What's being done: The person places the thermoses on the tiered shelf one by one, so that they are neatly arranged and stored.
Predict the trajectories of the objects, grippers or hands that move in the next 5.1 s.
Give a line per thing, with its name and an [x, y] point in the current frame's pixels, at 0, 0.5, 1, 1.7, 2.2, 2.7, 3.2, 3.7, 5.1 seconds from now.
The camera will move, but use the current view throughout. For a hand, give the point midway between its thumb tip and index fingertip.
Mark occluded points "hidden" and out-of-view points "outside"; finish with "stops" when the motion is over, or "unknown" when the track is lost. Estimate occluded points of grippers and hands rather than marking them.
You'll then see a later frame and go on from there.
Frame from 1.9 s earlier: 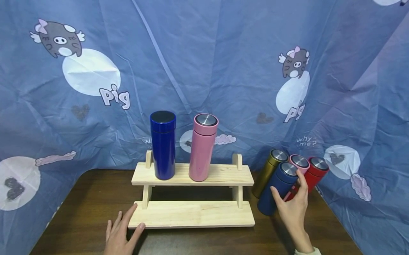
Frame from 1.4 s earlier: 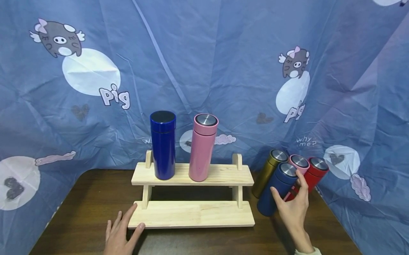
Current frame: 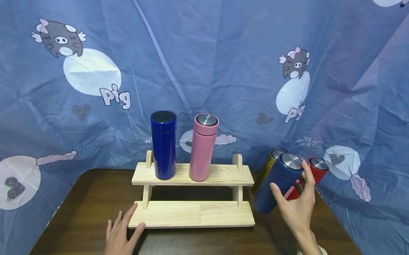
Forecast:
matte navy blue thermos: [278, 184] [275, 173] [266, 164] [248, 154] [241, 151] [239, 149] stops
right hand: [281, 172] [280, 161] [271, 151] [253, 140] [244, 136] [241, 133] [240, 133] [241, 134] [269, 158]

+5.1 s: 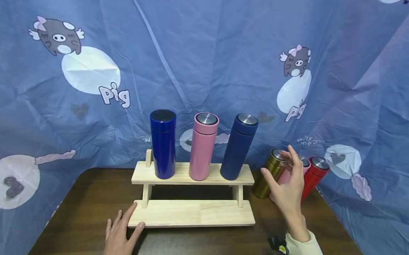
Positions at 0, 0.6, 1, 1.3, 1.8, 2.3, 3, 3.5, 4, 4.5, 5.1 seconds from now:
right hand: [269, 157] [293, 162] [314, 161] [318, 162] [314, 164] [311, 165] [310, 167] [310, 168] [310, 168] [314, 169] [323, 167]

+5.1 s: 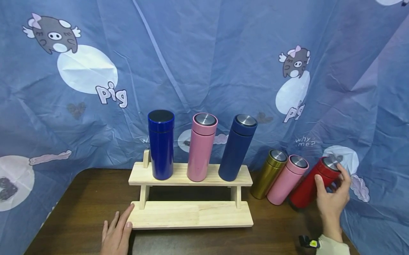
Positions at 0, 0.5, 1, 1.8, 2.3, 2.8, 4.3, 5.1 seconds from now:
red thermos: [314, 182] [323, 181] [325, 181] [297, 184] [277, 190] [260, 195] [193, 195] [168, 195]
right hand: [321, 168] [328, 166] [335, 166] [305, 168] [284, 173] [267, 179] [194, 178] [168, 181]

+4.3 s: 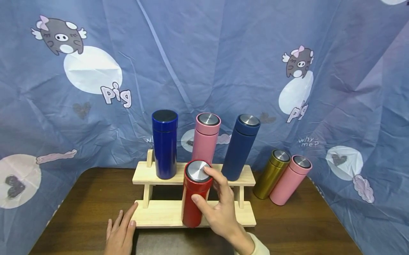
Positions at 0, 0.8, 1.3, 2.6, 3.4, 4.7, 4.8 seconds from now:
red thermos: [196, 194] [171, 194] [163, 192] stops
right hand: [197, 178] [172, 180] [164, 177] [161, 174] [164, 174] [219, 175] [222, 175]

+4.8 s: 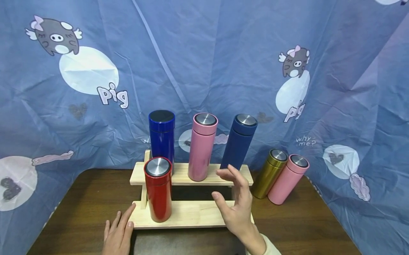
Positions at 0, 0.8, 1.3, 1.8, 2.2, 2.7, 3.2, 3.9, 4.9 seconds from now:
right hand: [219, 175] [252, 173] [270, 171] [287, 167] [301, 164] [307, 163] [302, 164] [293, 166] [289, 168]

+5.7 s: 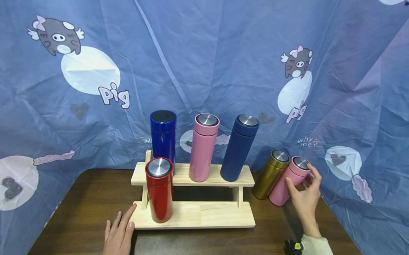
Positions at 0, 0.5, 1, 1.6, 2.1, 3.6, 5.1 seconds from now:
pink thermos: [289, 181] [292, 179] [296, 178] [289, 180] [278, 185] [228, 197] [203, 194]
right hand: [291, 170] [295, 169] [299, 167] [294, 170] [284, 175] [232, 186] [206, 182]

